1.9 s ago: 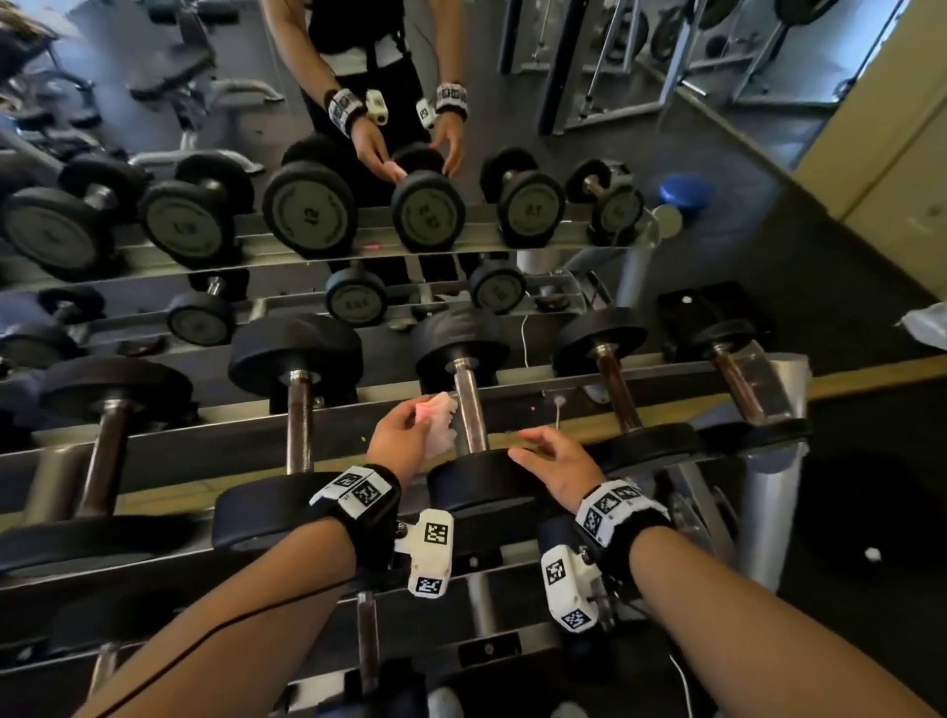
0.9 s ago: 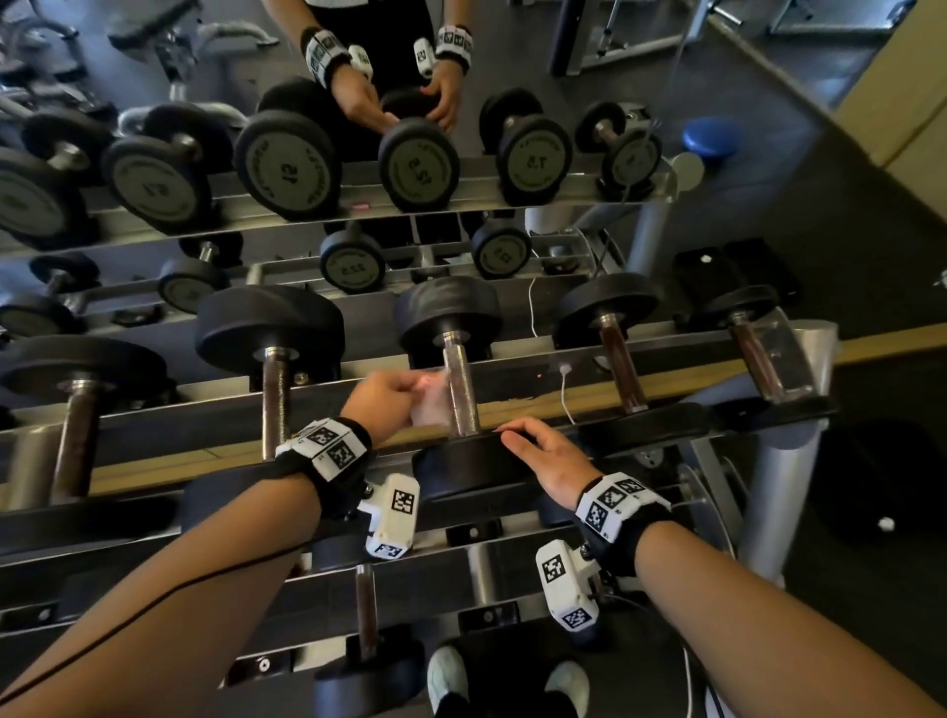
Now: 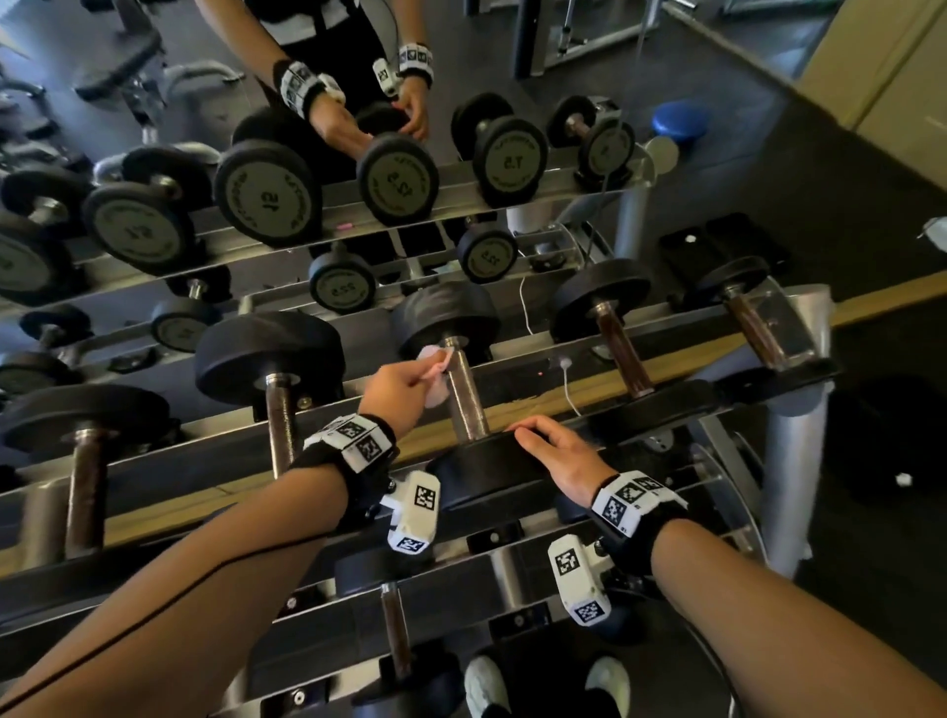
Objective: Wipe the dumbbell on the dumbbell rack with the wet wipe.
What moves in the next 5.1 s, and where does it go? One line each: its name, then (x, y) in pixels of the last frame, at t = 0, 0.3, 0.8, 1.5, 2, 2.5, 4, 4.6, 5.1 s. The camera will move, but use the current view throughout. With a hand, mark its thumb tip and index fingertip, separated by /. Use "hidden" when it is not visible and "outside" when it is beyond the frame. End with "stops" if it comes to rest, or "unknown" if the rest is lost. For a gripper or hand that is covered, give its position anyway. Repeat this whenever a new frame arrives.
pink wet wipe: (435, 373) (457, 403) (445, 351) (436, 401) (453, 409) (448, 382) (505, 379) (471, 379) (484, 365)
left hand: (437, 376)/(447, 364) (465, 421)/(482, 418) (424, 353)/(453, 339) (422, 383)/(436, 380) (465, 407)/(470, 404) (453, 375)/(457, 370) (468, 433)/(451, 418) (471, 438)/(465, 437) (469, 437)/(465, 445)
right hand: (515, 435)/(507, 437) (515, 432)/(507, 440) (518, 431)/(528, 416) (520, 431)/(522, 419) (522, 432)/(521, 422) (522, 432)/(520, 420) (511, 357)/(511, 354) (477, 396)/(461, 391) (480, 352)/(468, 356)

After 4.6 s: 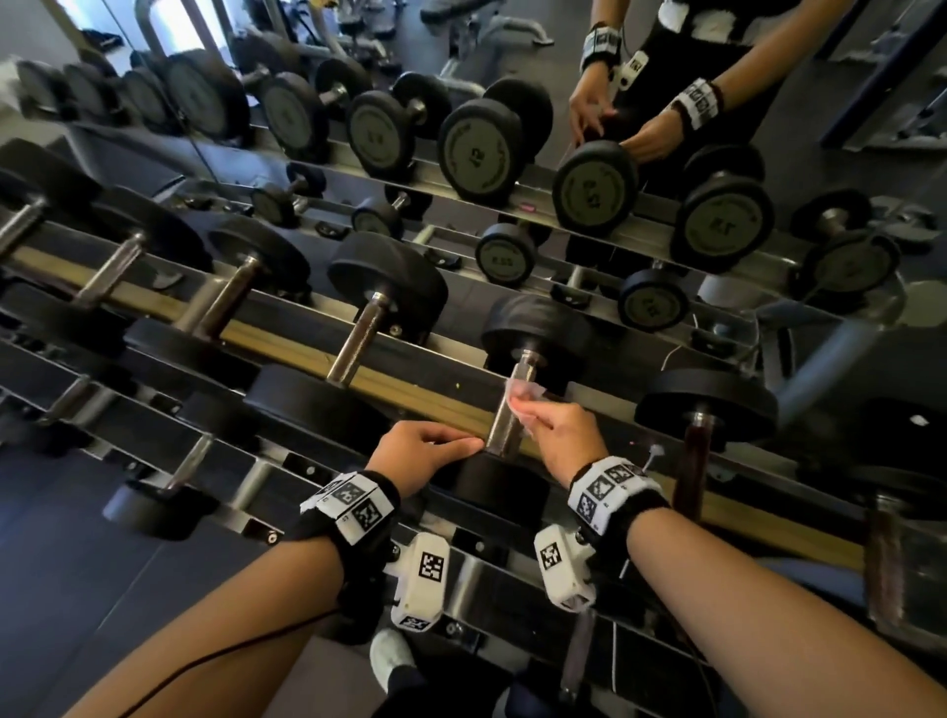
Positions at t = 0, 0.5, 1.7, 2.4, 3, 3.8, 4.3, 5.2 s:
pink wet wipe: (522, 398) (543, 395) (512, 356) (503, 393) (528, 423) (522, 438) (530, 401) (528, 432)
right hand: (517, 416)/(507, 404) (547, 381)/(536, 378) (529, 364)/(501, 351) (515, 384)/(491, 385) (521, 417)/(513, 419) (524, 439)/(507, 425) (527, 400)/(518, 384) (535, 435)/(519, 416)

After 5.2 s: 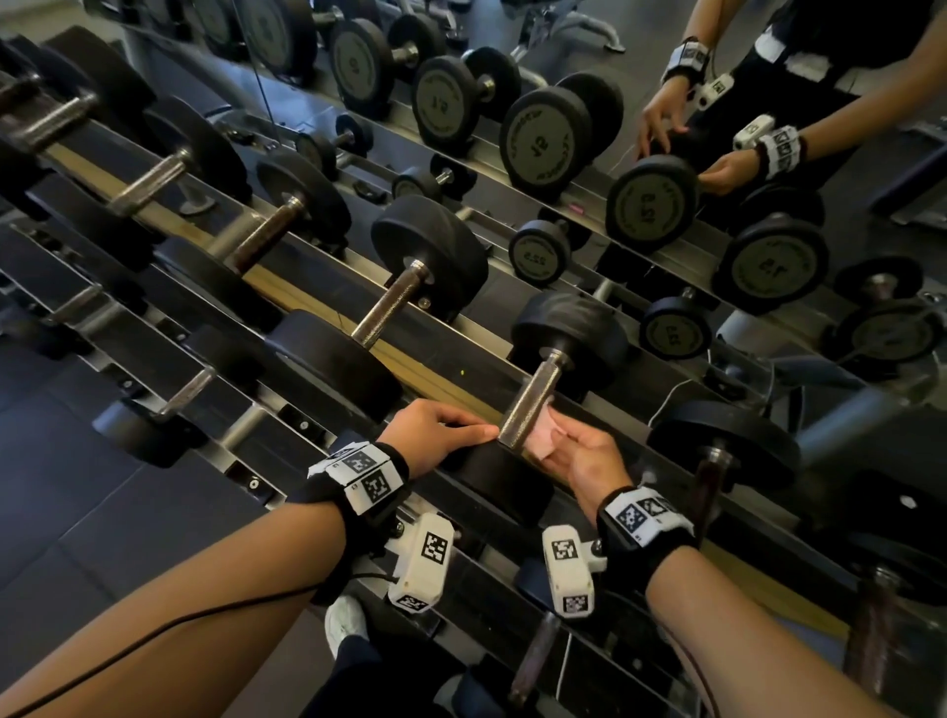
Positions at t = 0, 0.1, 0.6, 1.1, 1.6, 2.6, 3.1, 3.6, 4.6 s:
pink wet wipe: (543, 432) (543, 443) (540, 440) (533, 438) (540, 441) (588, 710) outside (564, 655) (543, 659)
left hand: (497, 429)/(491, 431) (495, 429)/(491, 428) (495, 429)/(490, 429) (494, 431)/(492, 426) (479, 442)/(479, 411) (472, 649)/(486, 636) (495, 710)/(484, 691) (507, 712)/(473, 665) (507, 711)/(477, 668)
right hand: (550, 437)/(537, 415) (555, 446)/(538, 430) (543, 435)/(529, 424) (534, 435)/(531, 419) (540, 441)/(533, 434) outside/(607, 704) outside/(587, 711) (571, 661)/(567, 643) (547, 679)/(531, 662)

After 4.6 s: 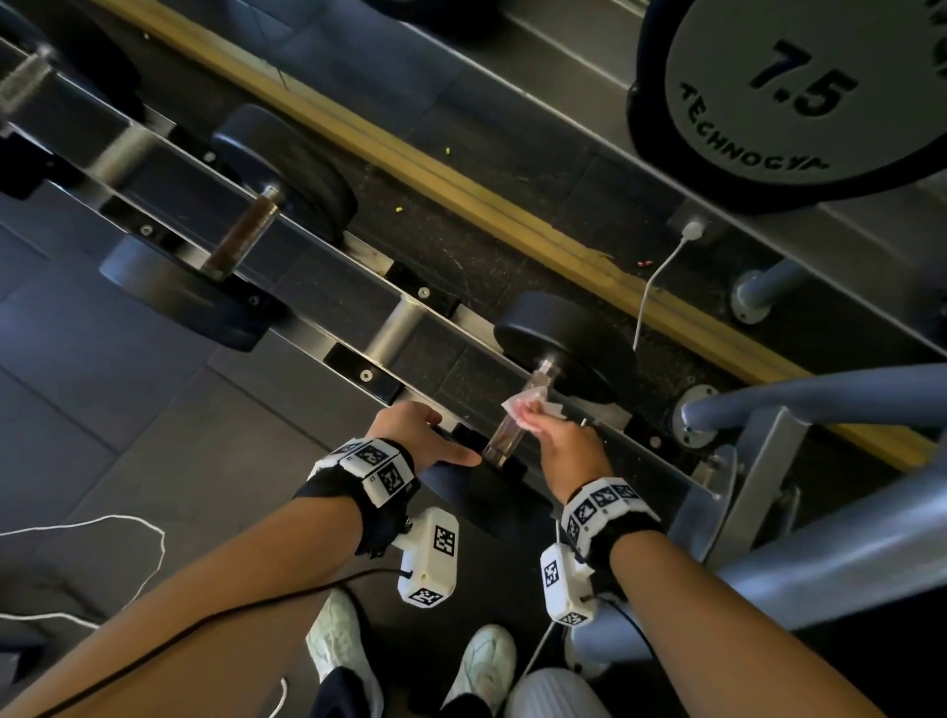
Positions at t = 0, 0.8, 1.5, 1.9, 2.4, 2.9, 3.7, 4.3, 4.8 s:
pink wet wipe: (530, 407) (510, 408) (507, 419) (505, 423) (503, 420) (511, 409) (500, 382) (500, 426) (563, 439)
left hand: (474, 458)/(439, 421) (476, 457)/(441, 418) (516, 477)/(428, 407) (500, 502)/(428, 407) (500, 503)/(430, 408) (501, 502)/(436, 407) (501, 503)/(432, 407) (502, 502)/(430, 404) (500, 501)/(440, 408)
right hand: (534, 429)/(513, 412) (526, 426)/(490, 411) (542, 453)/(485, 433) (542, 461)/(482, 442) (540, 453)/(481, 438) (517, 438)/(488, 421) (513, 390)/(491, 396) (505, 453)/(484, 455) (582, 430)/(571, 411)

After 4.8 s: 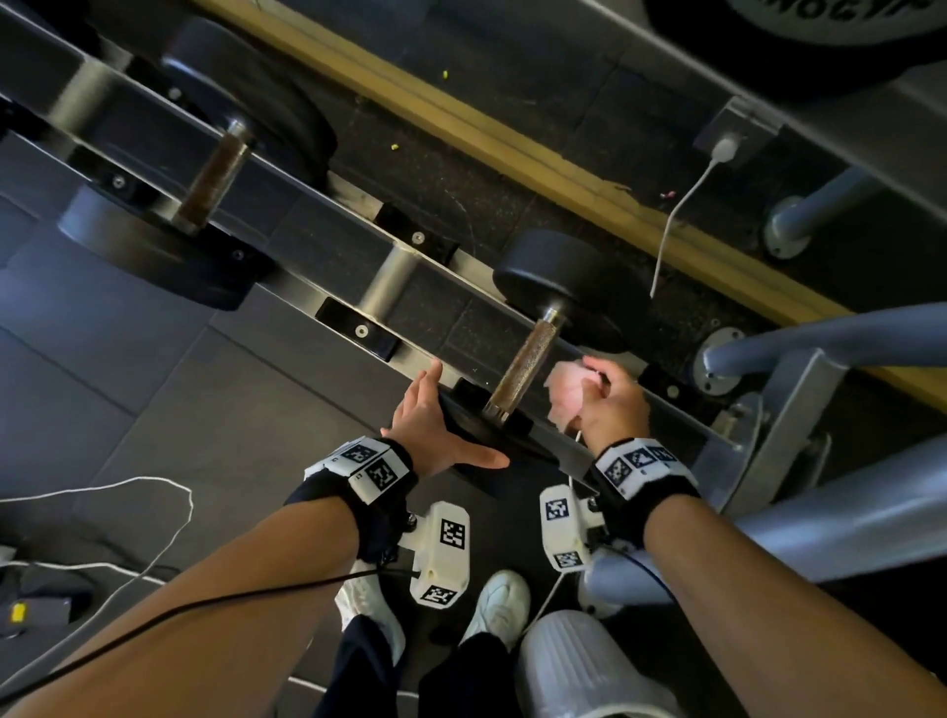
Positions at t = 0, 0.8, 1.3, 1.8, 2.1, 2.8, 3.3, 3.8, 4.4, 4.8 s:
pink wet wipe: (570, 392) (554, 389) (540, 394) (524, 392) (550, 394) (555, 370) (547, 390) (554, 357) (555, 351) (565, 375)
right hand: (590, 382)/(579, 362) (566, 390)/(558, 370) (546, 395)/(538, 376) (535, 396)/(520, 386) (566, 389)/(555, 380) (563, 366)/(552, 351) (561, 384)/(549, 368) (563, 347)/(560, 329) (552, 356)/(545, 327) (568, 363)/(552, 360)

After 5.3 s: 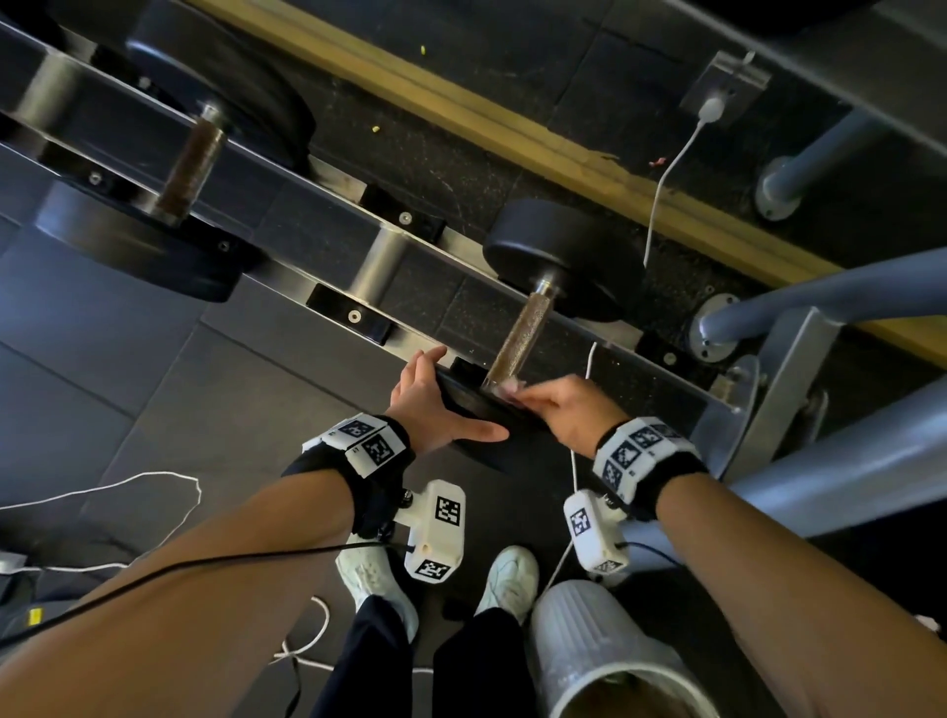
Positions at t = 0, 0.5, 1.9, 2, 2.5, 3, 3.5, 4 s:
pink wet wipe: (511, 389) (535, 344) hidden hidden hidden hidden hidden hidden
right hand: (511, 396)/(496, 399) (531, 353)/(516, 332) unknown

